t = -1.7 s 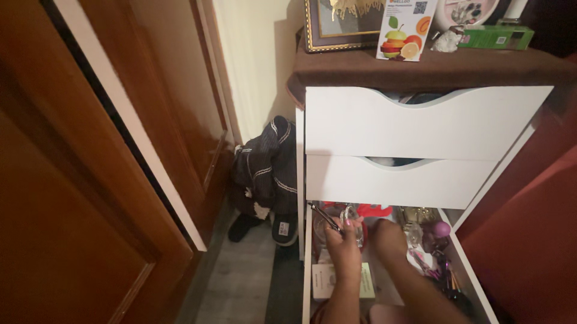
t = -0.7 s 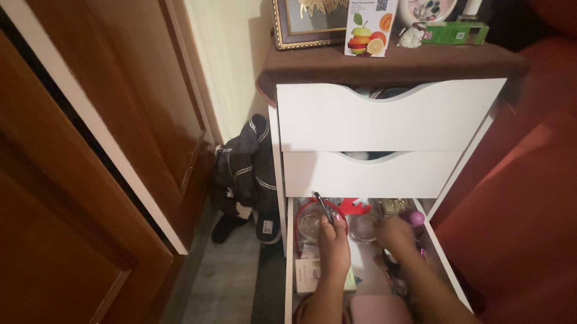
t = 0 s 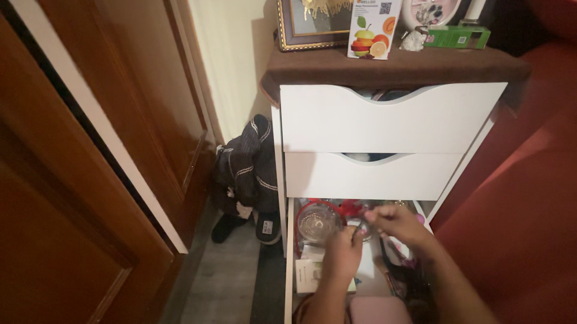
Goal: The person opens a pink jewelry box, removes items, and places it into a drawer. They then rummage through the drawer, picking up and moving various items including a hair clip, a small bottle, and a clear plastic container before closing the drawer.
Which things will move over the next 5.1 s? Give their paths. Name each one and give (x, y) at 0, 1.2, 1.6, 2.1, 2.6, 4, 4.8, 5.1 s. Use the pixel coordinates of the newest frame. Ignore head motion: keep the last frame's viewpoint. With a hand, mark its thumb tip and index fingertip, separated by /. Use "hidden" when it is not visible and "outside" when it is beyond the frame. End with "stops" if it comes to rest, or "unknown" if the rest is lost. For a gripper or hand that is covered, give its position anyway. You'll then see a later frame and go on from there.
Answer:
bunch of dark and beaded hair ties: hidden hidden (426, 320) (426, 320) hidden (383, 254) (371, 249) (375, 251)
left hand: (361, 232)/(360, 236) (355, 236)/(352, 220) (362, 248)/(363, 237) (368, 257)/(371, 247) (370, 260)/(375, 251) (390, 264)/(383, 256) (371, 246)/(368, 241) (373, 241)/(371, 246)
right hand: (369, 214)/(370, 226) (407, 251)/(407, 245) (390, 274)/(399, 263) (428, 287)/(434, 279) (424, 304)/(417, 292) (392, 260)/(382, 246) (380, 254)/(373, 243) (375, 250)/(370, 241)

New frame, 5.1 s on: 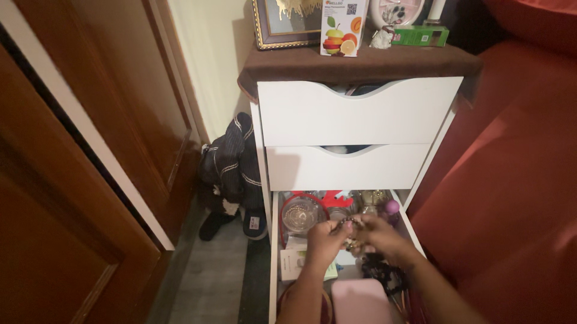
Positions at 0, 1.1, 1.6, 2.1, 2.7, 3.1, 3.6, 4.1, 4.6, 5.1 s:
bunch of dark and beaded hair ties: (352, 234) (344, 243) (341, 242) (346, 241) (347, 242) (346, 241) (343, 240) stops
black scrunchie: (382, 271) (377, 273) (377, 235) hidden hidden hidden hidden hidden hidden hidden
wide black headband: (371, 244) (371, 244) (371, 244) (371, 244) (371, 244) (371, 244) (375, 226) (352, 207) (341, 202) (344, 205)
left hand: (350, 225)/(349, 230) (338, 231)/(337, 223) (324, 224)/(325, 215) (336, 234)/(338, 225) (341, 230)/(344, 224) (342, 220)/(348, 221) (324, 214)/(328, 209) (321, 214)/(322, 207) (315, 212)/(316, 204) (325, 213)/(324, 207)
right hand: (352, 233)/(348, 225) (387, 279)/(365, 260) (371, 239)/(372, 236) (383, 239)/(383, 236) (382, 255)/(386, 255) (374, 228)/(367, 218) (389, 241)/(381, 239) (360, 222)/(361, 215) (349, 219)/(352, 220) (403, 266)/(396, 256)

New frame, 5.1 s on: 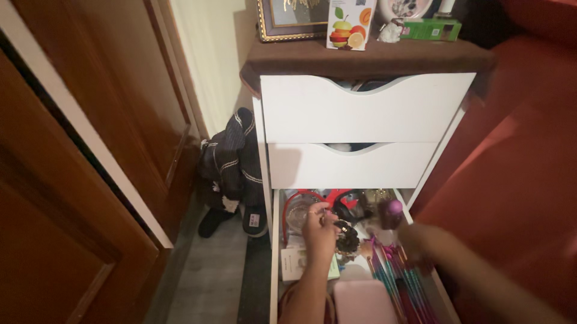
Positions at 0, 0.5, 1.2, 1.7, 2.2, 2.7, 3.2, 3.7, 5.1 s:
bunch of dark and beaded hair ties: (345, 239) (348, 241) (349, 247) (350, 244) (353, 247) (356, 251) (347, 247) (350, 252) (349, 246)
red cosmetic tube with dark cap: hidden hidden (370, 218) (365, 214) (368, 224) (361, 210) (349, 199) (358, 206) (343, 194)
left hand: (330, 213)/(328, 206) (332, 215)/(332, 208) (343, 217)/(345, 215) (345, 217)/(343, 217) (363, 238)/(356, 237) (360, 227)/(351, 231) (345, 211)/(351, 227) (348, 214)/(365, 220) (345, 210)/(354, 220)
right hand: (409, 267)/(401, 257) (401, 290)/(404, 275) (392, 210)/(386, 218) (386, 209)/(381, 216) (383, 217)/(380, 214) outside (377, 234)/(376, 246) (365, 227)/(357, 237) (370, 230)/(372, 227)

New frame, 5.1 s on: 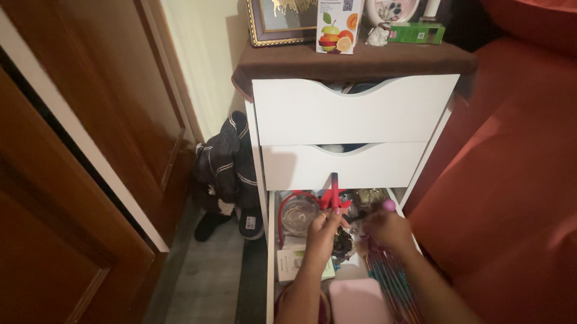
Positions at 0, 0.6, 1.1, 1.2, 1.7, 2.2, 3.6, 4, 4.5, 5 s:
right hand: (362, 229)/(364, 225) (359, 249)/(356, 228) (363, 228)/(360, 229) (365, 227)/(362, 228) (364, 252)/(361, 237) (363, 252)/(355, 227) (362, 239)/(356, 233) (358, 230)/(355, 229) (359, 258)/(353, 256) (353, 275)/(349, 272)

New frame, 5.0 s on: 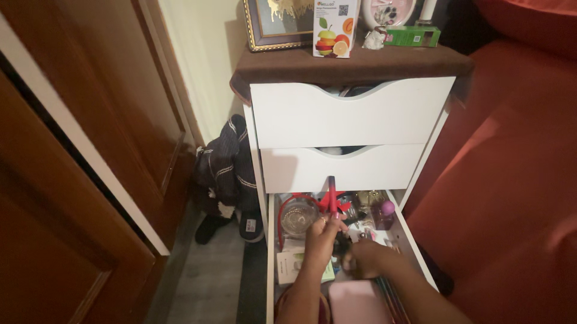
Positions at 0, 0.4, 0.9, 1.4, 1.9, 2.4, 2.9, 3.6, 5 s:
right hand: (354, 277)/(350, 275) (367, 233)/(366, 228) (353, 234)/(353, 235) (359, 222)/(352, 228) (353, 235)/(352, 230) (356, 229)/(354, 226) (356, 245)/(355, 243) (363, 251)/(354, 235) (371, 243)/(366, 230)

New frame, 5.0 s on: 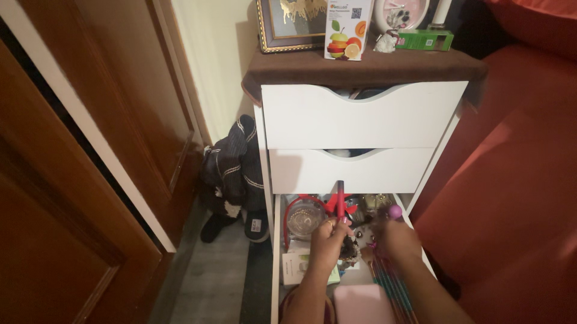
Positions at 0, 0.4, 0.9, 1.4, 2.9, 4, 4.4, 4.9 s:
red cosmetic tube with dark cap: (341, 202) (342, 201) (341, 201) (341, 202) (355, 218) (339, 209) (332, 208) (347, 218)
pink patterned hair clip: hidden hidden hidden hidden hidden (366, 221) (358, 233) (358, 274)
left hand: (344, 220)/(350, 232) (345, 219)/(351, 230) (345, 219)/(351, 231) (345, 219)/(350, 230) (348, 234)/(350, 223) (342, 222)/(338, 226) (352, 227)/(341, 223) (345, 226)/(346, 230)
right hand: (377, 245)/(373, 232) (369, 246)/(368, 241) (371, 241)/(370, 239) (372, 249)/(367, 243) (382, 279)/(398, 260) (379, 226)/(374, 234) (370, 230)/(364, 240) (365, 278)/(359, 273)

